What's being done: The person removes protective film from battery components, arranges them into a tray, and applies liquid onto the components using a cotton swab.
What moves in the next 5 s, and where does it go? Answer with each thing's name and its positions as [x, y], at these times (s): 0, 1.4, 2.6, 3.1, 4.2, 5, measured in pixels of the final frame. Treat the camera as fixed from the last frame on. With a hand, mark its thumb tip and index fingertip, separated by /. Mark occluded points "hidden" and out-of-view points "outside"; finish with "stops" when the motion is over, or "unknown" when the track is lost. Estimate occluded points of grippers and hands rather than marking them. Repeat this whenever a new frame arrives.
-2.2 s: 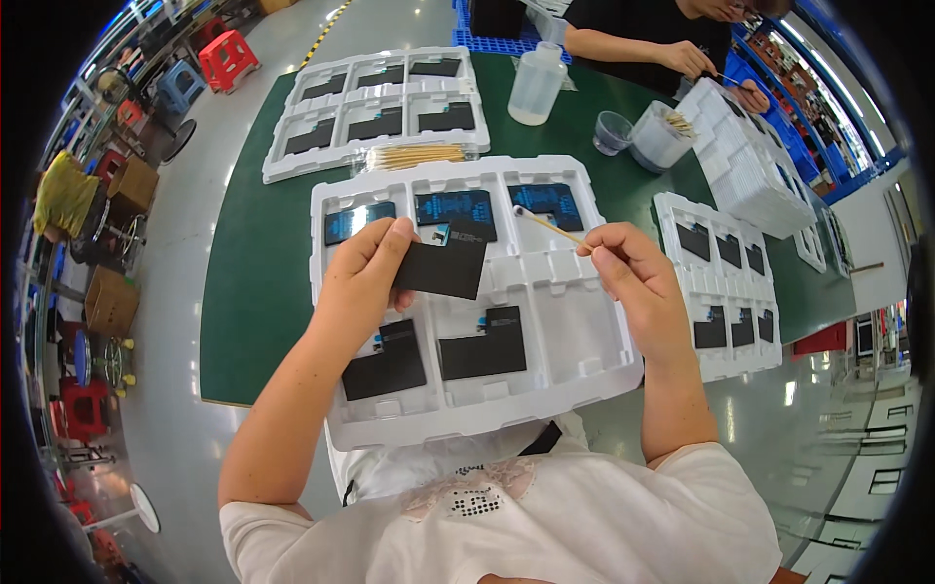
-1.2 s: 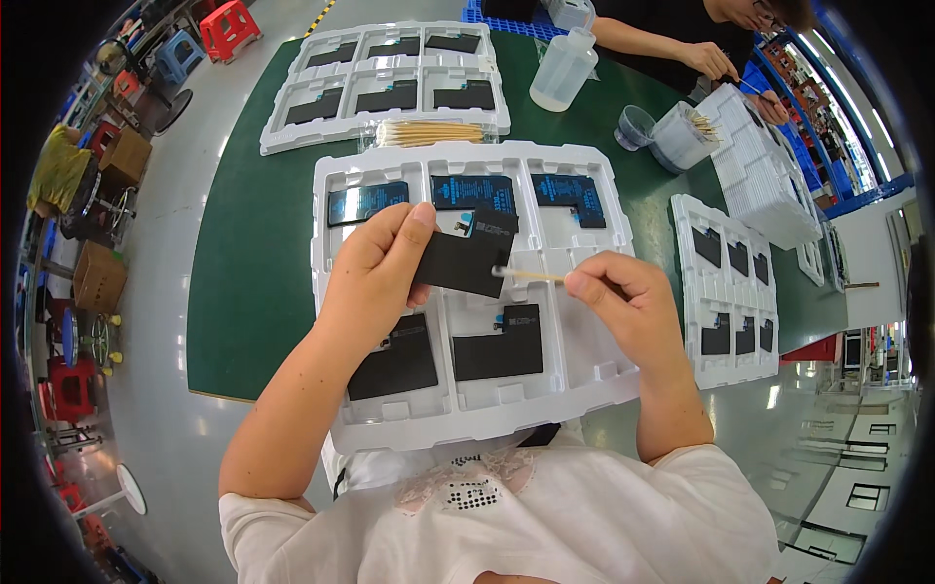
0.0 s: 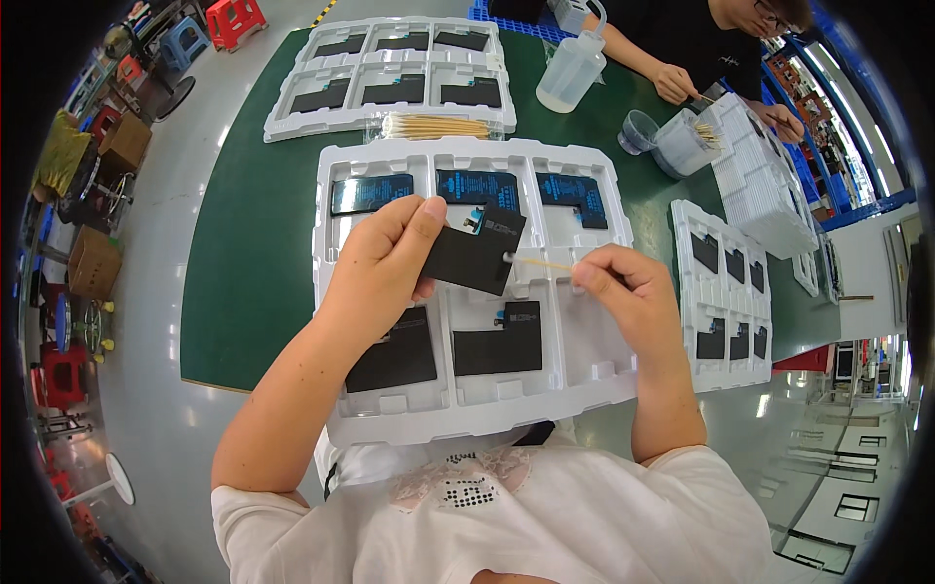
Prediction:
wooden cotton swab: [544, 263] [532, 288] [710, 233] [708, 230] [590, 241] [584, 263]
black L-shaped battery: [473, 255] [469, 248] [605, 339] [596, 339] stops
black L-shaped battery: [573, 194] [573, 194] [573, 194] [575, 196] [515, 238] [520, 243]
left hand: [437, 201]/[441, 244] [427, 190]/[439, 236] [583, 323]/[565, 308] [551, 197]/[559, 176] [490, 197]/[495, 224] [499, 202]/[499, 227]
right hand: [574, 277]/[576, 284] [568, 290]/[570, 297] [720, 265]/[701, 267] [722, 261]/[703, 263] [626, 255]/[619, 252] [619, 267]/[615, 262]

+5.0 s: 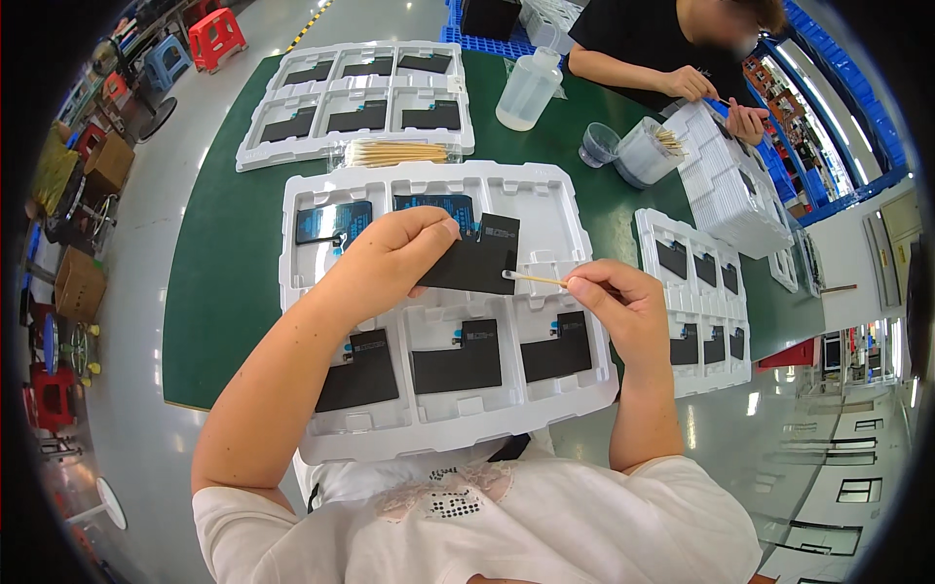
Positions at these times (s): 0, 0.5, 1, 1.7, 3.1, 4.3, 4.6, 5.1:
wooden cotton swab: [541, 279] [543, 266] [547, 275] [550, 273] [602, 254] [569, 244] [598, 240] [614, 261]
black L-shaped battery: [475, 263] [478, 267] [478, 270] [479, 274] [480, 266] [471, 265] [495, 251] [542, 229]
left hand: [451, 224]/[454, 248] [453, 233]/[454, 258] [457, 234]/[439, 266] [459, 240]/[447, 268] [456, 232]/[453, 258] [442, 231]/[451, 252] [473, 216]/[470, 242] [515, 217]/[495, 201]
right hand: [575, 281]/[571, 276] [575, 276]/[571, 273] [580, 280]/[575, 277] [583, 277]/[577, 273] [615, 274]/[600, 276] [607, 268]/[598, 264] [631, 265]/[624, 260] [642, 279]/[635, 274]

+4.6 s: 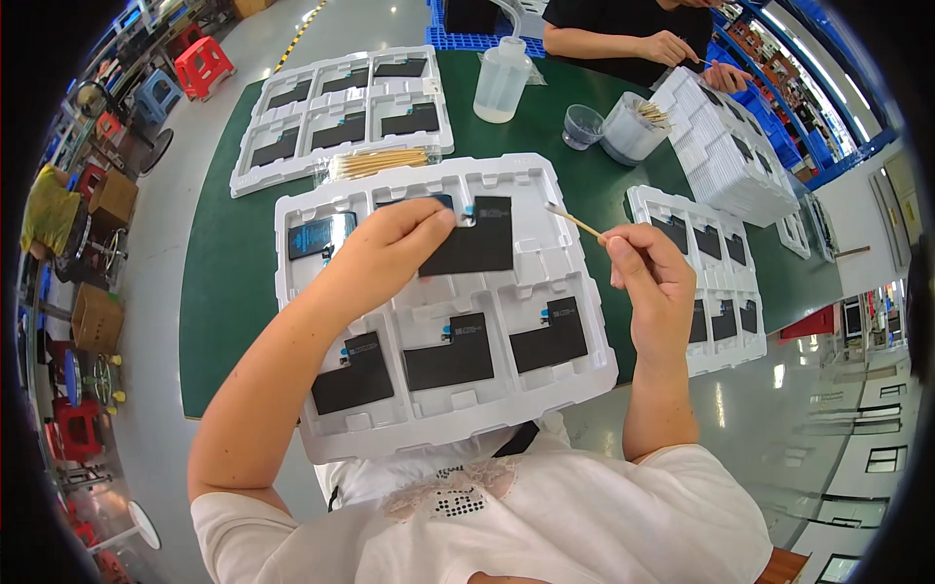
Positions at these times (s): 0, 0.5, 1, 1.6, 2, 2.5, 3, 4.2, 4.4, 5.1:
wooden cotton swab: [579, 223] [600, 243] [577, 214] [537, 210] [476, 217] [460, 236] [464, 246] [470, 239] [456, 260] [505, 204]
black L-shaped battery: [473, 245] [527, 219] [516, 219] stops
black L-shaped battery: [424, 200] [424, 200] [431, 219] [398, 199] [386, 225] [369, 223] [373, 227] [373, 229] [372, 231] [396, 216]
left hand: [450, 213]/[452, 240] [500, 209]/[478, 195] [402, 240]/[412, 209] [384, 182]/[384, 181] [379, 189]/[389, 191] [376, 188]/[386, 188] [380, 191]/[388, 190] [380, 188]/[390, 191] [379, 190]/[387, 191] [398, 213]/[403, 213]
right hand: [614, 245]/[607, 241] [631, 259]/[624, 254] [610, 234]/[592, 247] [554, 236]/[541, 248] [505, 239]/[501, 235] [492, 251]/[488, 241] [495, 253]/[491, 247] [497, 257]/[491, 250] [493, 260]/[486, 255] [527, 226]/[520, 214]

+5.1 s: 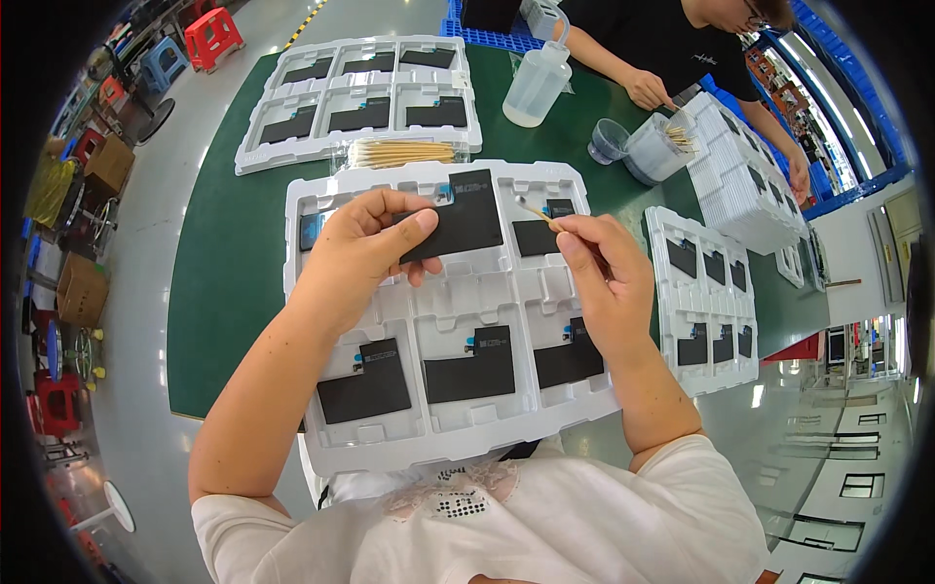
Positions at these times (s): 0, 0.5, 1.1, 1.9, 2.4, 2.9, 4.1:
wooden cotton swab: [544, 216] [542, 229] [526, 242] [547, 235] [543, 235] stops
black L-shaped battery: [459, 225] [467, 238] [465, 246] [467, 241] [468, 242] [467, 242] [463, 216]
black L-shaped battery: [314, 231] [314, 231] [314, 231] [314, 231] [314, 231] [314, 231] [351, 232]
left hand: [430, 212]/[431, 213] [434, 220]/[438, 223] [440, 225]/[441, 229] [436, 221]/[439, 226] [435, 222]/[438, 229] [434, 222]/[439, 226] [344, 233]/[350, 211]

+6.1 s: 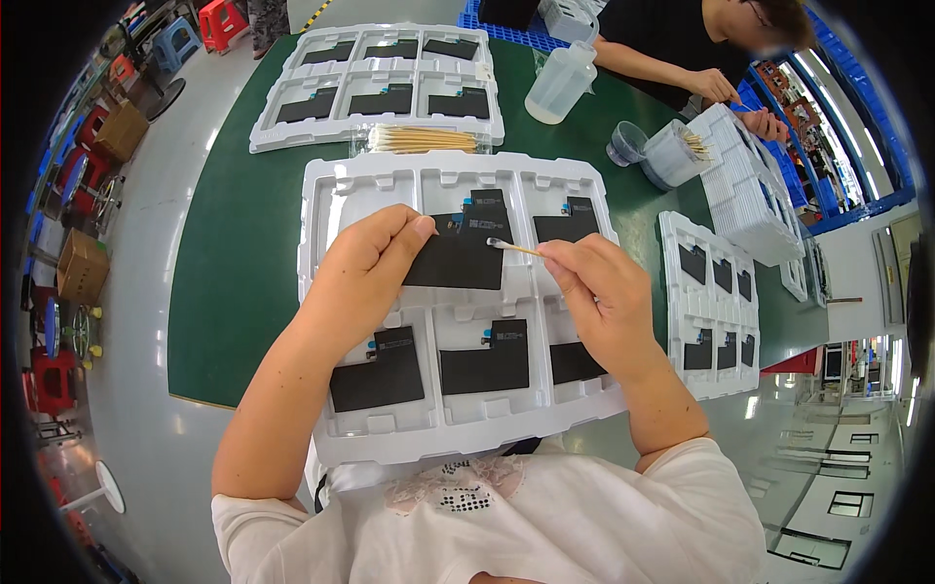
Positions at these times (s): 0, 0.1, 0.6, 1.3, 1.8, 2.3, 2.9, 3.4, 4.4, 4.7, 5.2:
wooden cotton swab: [523, 250] [517, 267] [524, 264] [525, 267] [527, 267] [525, 270] [521, 276] [549, 247] [530, 257] [524, 269] [574, 233]
right hand: [555, 267]/[551, 253] [550, 279]/[545, 264] [556, 274]/[549, 261] [558, 274]/[550, 264] [556, 278]/[548, 268] [560, 276]/[553, 268] [554, 283]/[550, 273] [575, 260]/[569, 252] [561, 272]/[554, 261] [560, 275]/[552, 265] [591, 254]/[582, 243]

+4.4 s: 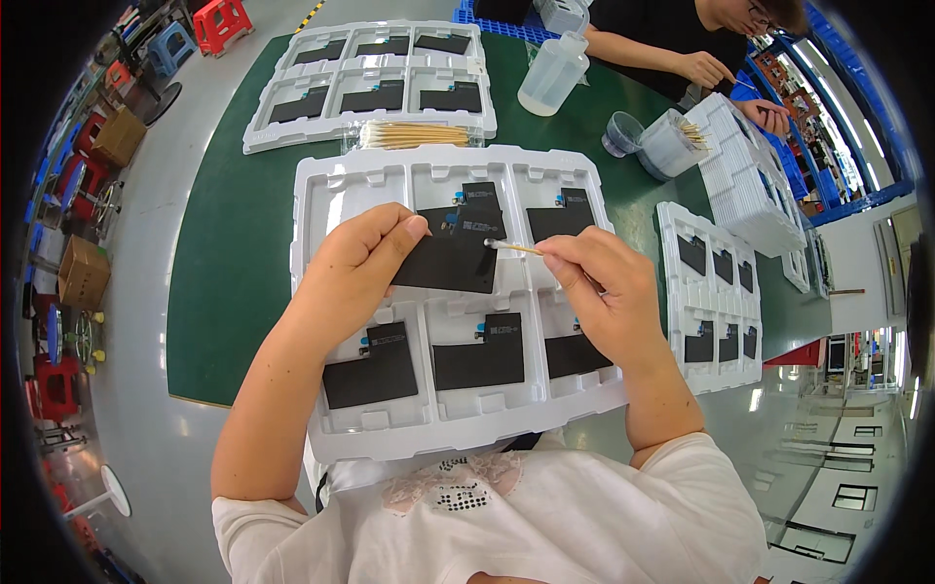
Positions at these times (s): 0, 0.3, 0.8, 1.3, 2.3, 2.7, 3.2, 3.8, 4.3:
wooden cotton swab: [523, 248] [517, 261] [568, 223] [555, 233] [555, 233] [633, 218] [646, 283] [737, 310] [770, 321]
black L-shaped battery: [450, 260] [450, 260] [447, 248] [446, 249] [360, 218] [359, 226] stops
white six-slot plastic tray: [467, 293] [467, 293] [467, 293] [467, 293] [467, 293] [472, 289] [480, 280] [677, 284] [710, 305]
left hand: [418, 220]/[419, 248] [416, 220]/[421, 245] [411, 207]/[418, 239] [409, 209]/[418, 239] [334, 202]/[326, 207] [329, 207]/[322, 182] [304, 274]/[285, 243] [572, 251]/[539, 195] [688, 293]/[671, 265]
right hand: [555, 263]/[548, 252] [554, 266]/[546, 256] [585, 244]/[576, 234] [578, 252]/[569, 238] [577, 248]/[572, 234] [629, 252]/[626, 236] [638, 304]/[626, 285] [761, 319]/[748, 314] [768, 332]/[760, 338]

